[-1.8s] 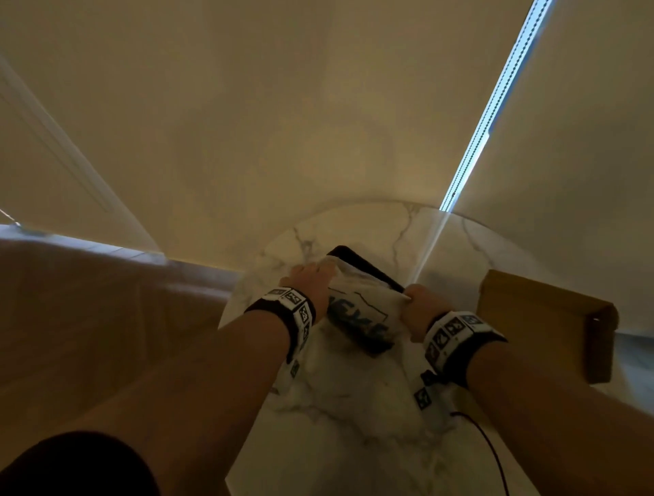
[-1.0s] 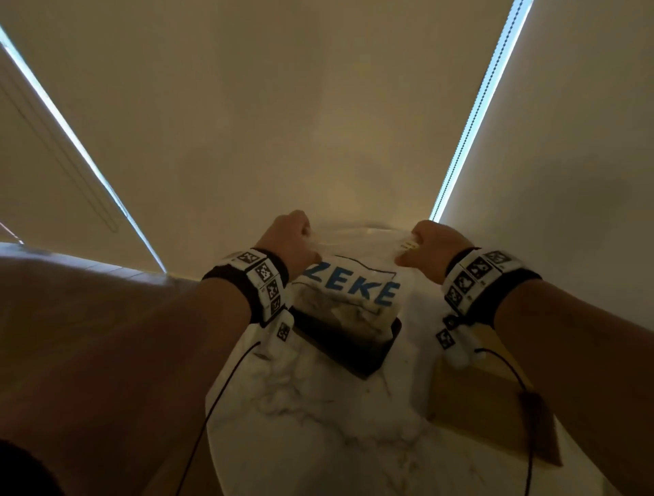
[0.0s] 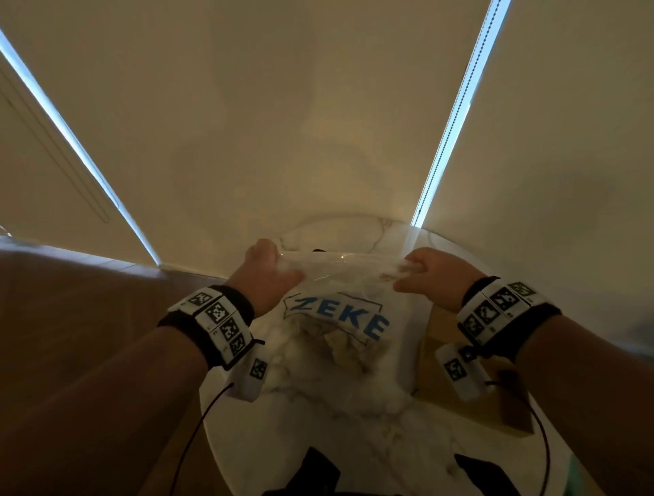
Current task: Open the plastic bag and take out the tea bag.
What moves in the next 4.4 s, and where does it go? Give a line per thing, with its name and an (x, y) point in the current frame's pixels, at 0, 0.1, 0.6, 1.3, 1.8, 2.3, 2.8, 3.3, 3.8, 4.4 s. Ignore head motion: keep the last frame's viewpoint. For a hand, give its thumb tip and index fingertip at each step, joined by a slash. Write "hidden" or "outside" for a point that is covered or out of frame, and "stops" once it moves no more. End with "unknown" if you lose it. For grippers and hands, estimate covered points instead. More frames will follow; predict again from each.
translucent plastic zip bag with blue lettering: (342, 317) (343, 320) (365, 335) (364, 336) (350, 325) (342, 323) (351, 296) (338, 309) (330, 354) (341, 336)
bunch of beige and brown tea bags: (337, 345) (341, 346) (346, 352) (355, 362) (345, 353) hidden hidden hidden hidden hidden
left hand: (302, 267)/(280, 261) (288, 257)/(275, 261) (403, 255)/(404, 230) (382, 259)/(374, 267) (263, 259)/(262, 262) (315, 351)/(312, 351) (325, 313)/(328, 311) (296, 270)/(289, 275) (313, 315)/(313, 321) (310, 295)/(310, 283)
right hand: (391, 284)/(404, 273) (405, 274)/(412, 281) (390, 269)/(394, 255) (396, 271)/(403, 273) (433, 261)/(441, 267) (358, 285)/(356, 306) (353, 311)/(345, 304) (374, 311)/(374, 320) (343, 330)/(328, 309) (364, 301)/(372, 275)

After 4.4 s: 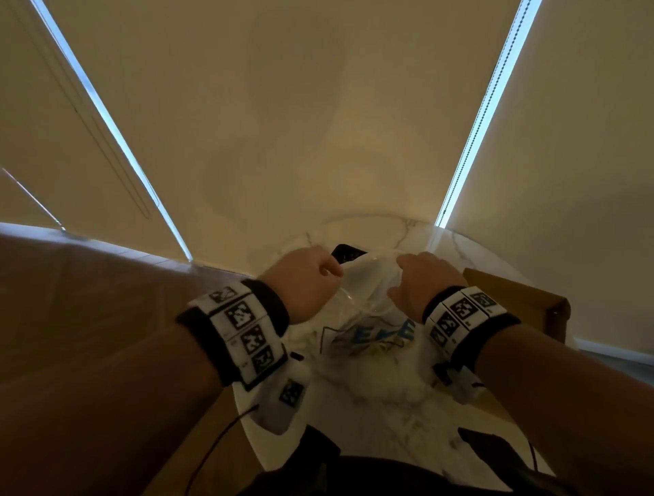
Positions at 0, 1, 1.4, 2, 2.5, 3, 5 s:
translucent plastic zip bag with blue lettering: (366, 317) (379, 304) (386, 317) (385, 302) (374, 296) (383, 301) (386, 298)
right hand: (388, 286)/(397, 264) (389, 307)/(395, 320) (409, 268)/(404, 282) (424, 287)/(412, 294) (413, 290)/(398, 253) (399, 293)/(405, 288) unknown

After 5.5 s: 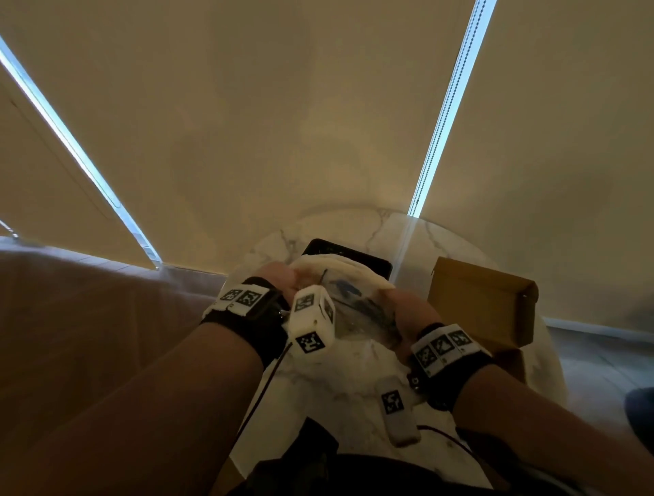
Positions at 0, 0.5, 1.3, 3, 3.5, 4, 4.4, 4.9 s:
translucent plastic zip bag with blue lettering: (353, 297) (356, 302) (362, 294) (354, 280) (358, 260) (346, 266) (345, 276) (343, 280)
bunch of beige and brown tea bags: hidden (358, 302) (354, 296) hidden (357, 248) (337, 259) (347, 269) (347, 267)
left hand: (302, 261)/(301, 267) (306, 278)/(309, 285) (325, 258)/(324, 271) (311, 257)/(298, 237) (299, 253)/(291, 230) (293, 251)/(294, 255) (307, 253)/(291, 261) (302, 265)/(277, 260)
right hand: (375, 294)/(371, 302) (398, 286)/(396, 285) (395, 287)/(409, 265) (376, 259)/(372, 266) (402, 227)/(403, 224) (381, 261)/(394, 247) (373, 297)/(386, 277) (363, 299)/(369, 262)

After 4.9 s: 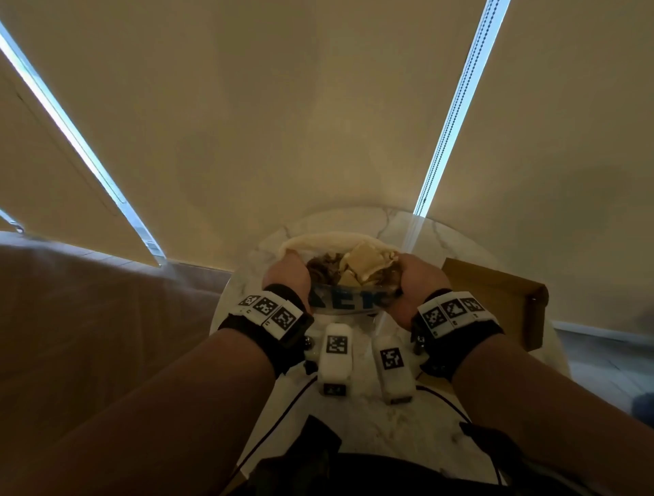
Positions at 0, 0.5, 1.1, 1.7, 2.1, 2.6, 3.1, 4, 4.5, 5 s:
translucent plastic zip bag with blue lettering: (349, 281) (353, 273) (349, 302) (341, 336) (345, 338) (348, 337) (349, 333) (377, 330) (376, 333) (374, 339)
bunch of beige and brown tea bags: (355, 268) (355, 263) (351, 297) (351, 337) (351, 337) (351, 337) (351, 337) (374, 328) stops
left hand: (308, 265)/(282, 260) (313, 244)/(288, 253) (312, 308)/(298, 282) (349, 370)/(339, 346) (345, 378)/(348, 371) (340, 375)/(344, 372) (354, 369)/(347, 354) (365, 305)/(361, 305) (363, 303)/(358, 309) (366, 293)/(351, 286)
right hand: (370, 301)/(376, 263) (374, 280)/(391, 251) (376, 314)/(381, 293) (367, 348)/(386, 335) (369, 369)/(368, 350) (369, 357)/(368, 352) (378, 347)/(402, 338) (364, 345)/(364, 349) (383, 352)/(378, 351) (387, 356)/(391, 355)

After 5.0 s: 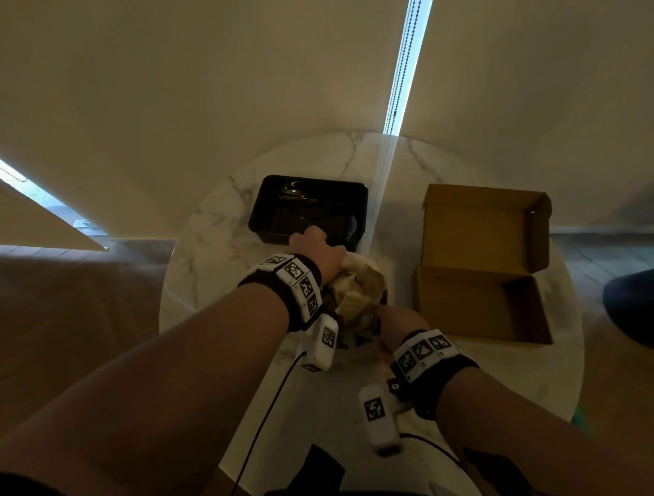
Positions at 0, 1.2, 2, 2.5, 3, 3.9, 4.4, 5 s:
translucent plastic zip bag with blue lettering: (358, 297) (325, 290) (335, 299) (344, 301) (361, 297) (364, 290) (369, 297) (372, 299)
bunch of beige and brown tea bags: (355, 295) (332, 303) (332, 303) (332, 303) (358, 301) (368, 308) (355, 304) (357, 301)
left hand: (340, 245)/(321, 239) (320, 316)/(315, 321) unknown
right hand: (376, 314)/(380, 309) (363, 288)/(366, 295) (361, 326)/(367, 325) (375, 308)/(379, 316) (366, 338)/(365, 342) (376, 347)/(370, 334) (372, 350)/(371, 331) (373, 353)/(372, 334)

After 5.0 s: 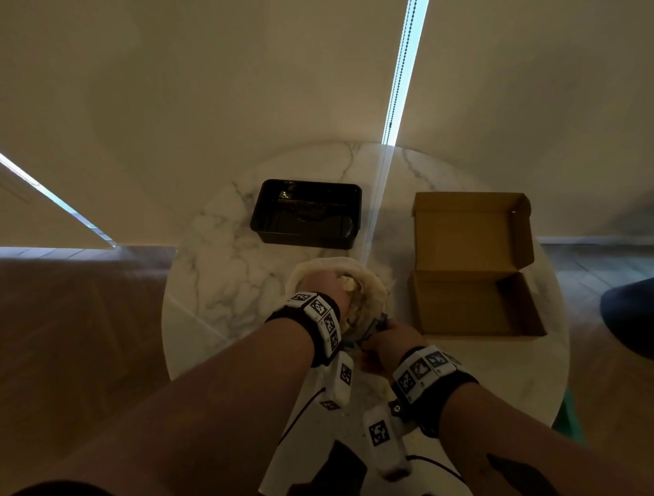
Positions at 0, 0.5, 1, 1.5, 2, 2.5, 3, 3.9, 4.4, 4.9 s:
translucent plastic zip bag with blue lettering: (366, 297) (360, 297) (361, 302) (361, 301) (361, 294) (359, 305) (358, 303) (323, 295) (331, 301) (351, 344)
bunch of beige and brown tea bags: (350, 297) (347, 298) (343, 290) (349, 297) (356, 293) (340, 274) (332, 261) (313, 229) (317, 186) (359, 121)
left hand: (342, 294)/(334, 289) (335, 281)/(333, 283) (334, 280)/(328, 272) (344, 284)/(336, 276) (362, 293)/(354, 280) (348, 264)/(337, 252) (337, 248)/(331, 233) (318, 227)/(324, 216) (321, 171)/(341, 162) (362, 119)/(385, 111)
right hand: (365, 348)/(366, 331) (366, 347)/(364, 333) (367, 341)/(365, 326) (366, 336)/(364, 322) (365, 334)/(364, 320) (369, 335)/(369, 319) (368, 335)/(368, 337) (327, 294)/(332, 293) (338, 301)/(349, 294) (332, 279)/(321, 275)

